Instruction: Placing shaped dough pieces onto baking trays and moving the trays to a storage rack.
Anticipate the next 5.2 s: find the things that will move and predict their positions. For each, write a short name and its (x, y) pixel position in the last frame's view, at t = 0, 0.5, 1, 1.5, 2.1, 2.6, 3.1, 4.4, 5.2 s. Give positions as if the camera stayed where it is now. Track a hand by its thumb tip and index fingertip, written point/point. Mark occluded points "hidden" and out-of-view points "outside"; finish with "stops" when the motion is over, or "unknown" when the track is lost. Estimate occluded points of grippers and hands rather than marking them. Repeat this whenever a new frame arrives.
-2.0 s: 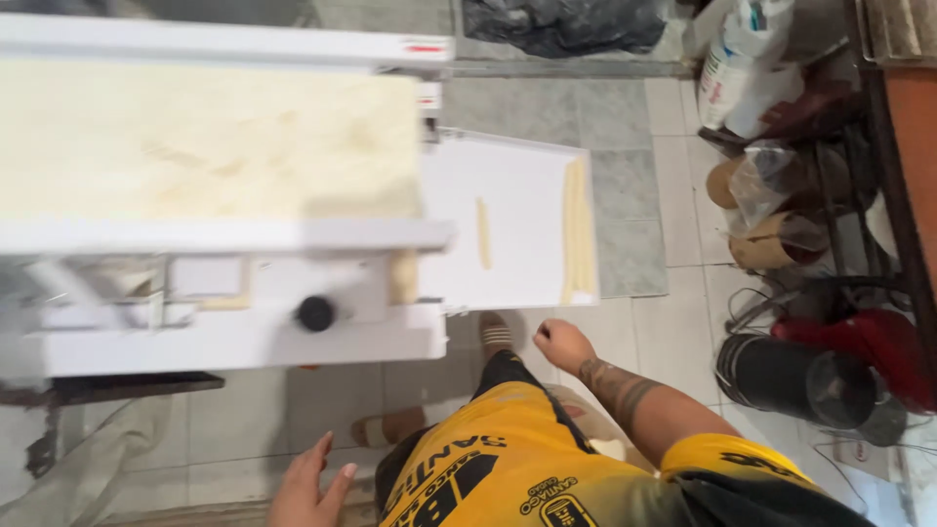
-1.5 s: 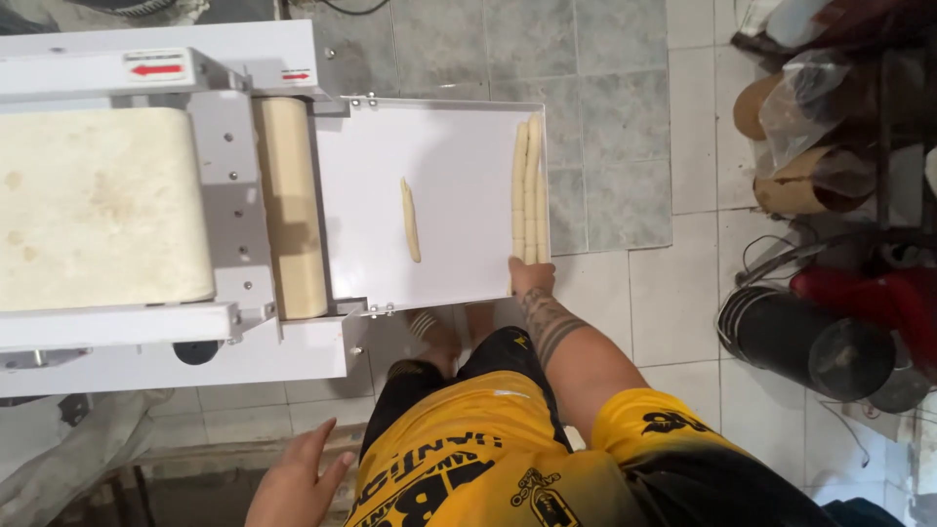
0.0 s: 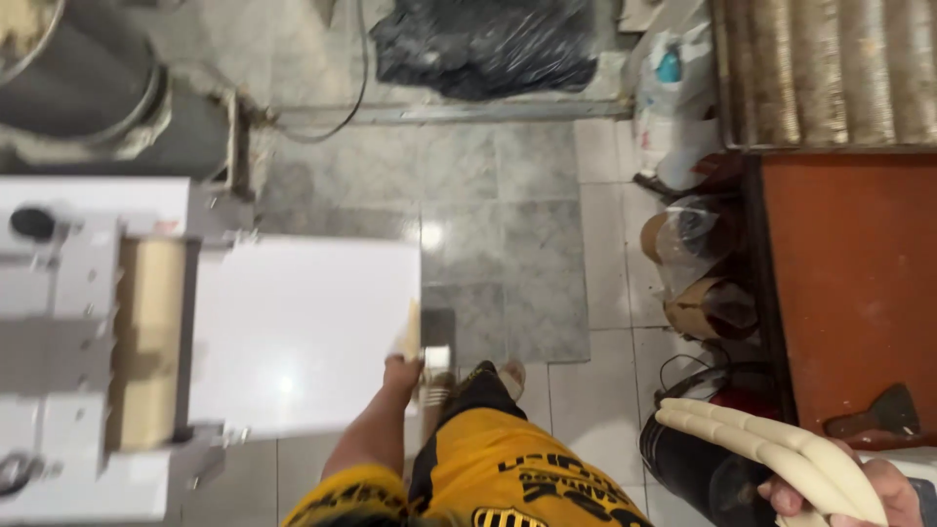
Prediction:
long dough strip: (776, 436) (883, 107) outside outside outside outside outside outside outside
long dough strip: (761, 451) (839, 162) outside outside (769, 31) (802, 32) (797, 19) (797, 19) (780, 26)
short dough roll: (411, 331) (449, 211) outside stops
left hand: (423, 358)/(414, 364) (460, 220)/(441, 232) outside outside outside outside outside outside outside
right hand: (839, 467)/(752, 435) (917, 233)/(901, 239) outside outside (771, 75)/(783, 88) (810, 61)/(806, 80) (822, 70)/(834, 77) outside/(836, 16) (760, 110)/(778, 110)

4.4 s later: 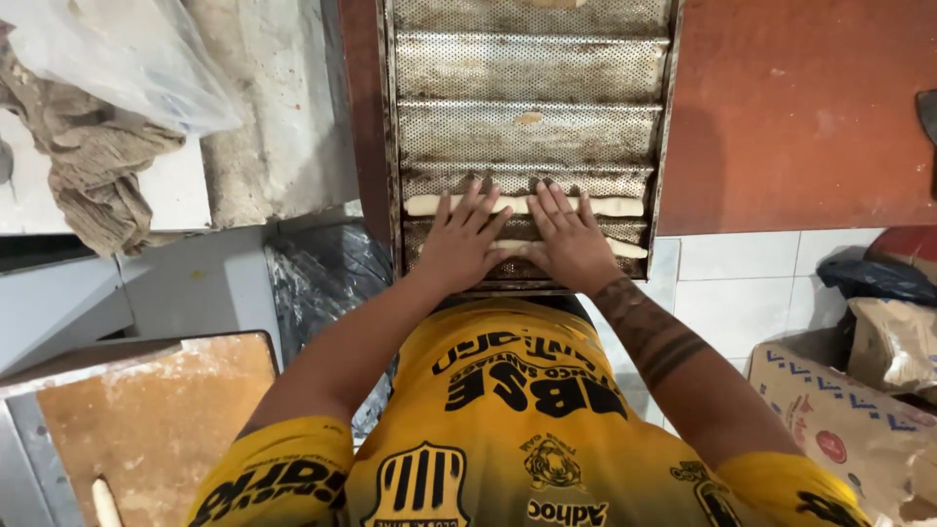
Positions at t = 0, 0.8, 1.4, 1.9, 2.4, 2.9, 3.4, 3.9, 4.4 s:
long dough strip: (527, 246) (523, 249) (511, 246) (512, 251) (519, 232) (538, 199) (536, 204) (543, 205) (530, 211)
left hand: (513, 252)/(510, 208) (438, 253)/(443, 239) (440, 251)/(442, 241) (431, 248)/(429, 243) (427, 235)/(432, 228) (548, 209)/(556, 186) (565, 246)/(576, 204) (503, 235)/(493, 196) (380, 238)/(370, 219)
right hand: (517, 250)/(528, 196) (612, 266)/(612, 242) (536, 259)/(526, 235) (547, 262)/(547, 244) (584, 241)/(576, 222) (642, 218)/(643, 196) (631, 227)/(638, 195) (601, 230)/(616, 193) (547, 242)/(546, 216)

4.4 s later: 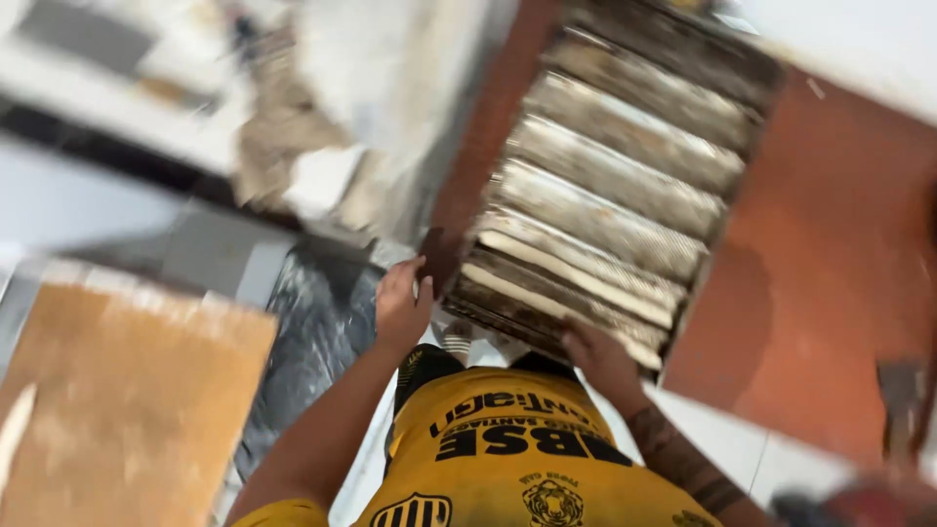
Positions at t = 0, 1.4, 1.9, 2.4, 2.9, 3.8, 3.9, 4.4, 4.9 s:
left hand: (429, 281)/(426, 263) outside outside outside outside outside outside outside outside
right hand: (562, 342)/(568, 322) outside outside outside outside outside outside outside outside

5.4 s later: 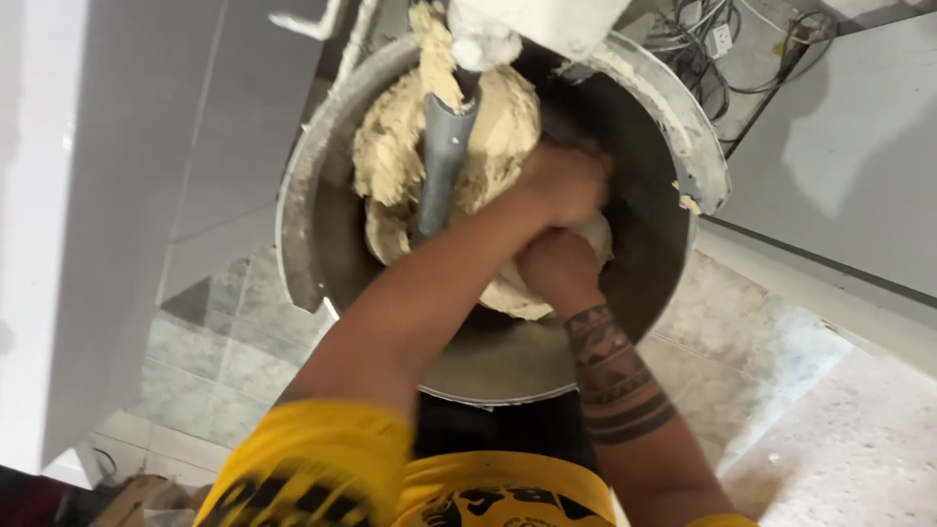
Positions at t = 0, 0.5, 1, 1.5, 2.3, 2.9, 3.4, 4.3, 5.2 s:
large lump of dough: (534, 256) (524, 285) (515, 282) (528, 295) (555, 363) outside outside outside (556, 502)
left hand: (597, 196)/(587, 193) (552, 297)/(526, 285) (442, 311)/(408, 283) (452, 262)/(438, 280) (412, 215)/(446, 238) (421, 186)/(474, 202) outside outside outside
right hand: (523, 249)/(536, 264) (491, 380)/(503, 349) (520, 196)/(535, 208) (506, 220)/(536, 241) (568, 302)/(567, 297) outside outside outside outside

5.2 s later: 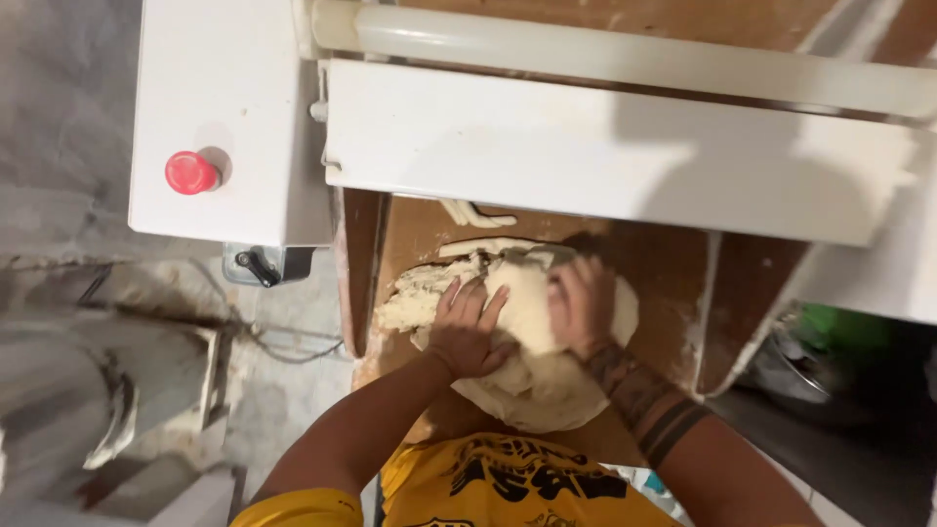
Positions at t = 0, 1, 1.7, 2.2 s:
short dough roll: (486, 244) (530, 215) (524, 271) hidden
bent dough scrap: (474, 215) (505, 200) (483, 263) hidden
large lump of dough: (520, 329) (562, 301) (540, 298) (551, 322)
left hand: (513, 346)/(504, 289) (533, 227)/(528, 203) (532, 291)/(531, 263) (568, 385)/(546, 317)
right hand: (551, 287)/(554, 281) (613, 304)/(609, 288) (595, 292)/(595, 278) (509, 295)/(518, 271)

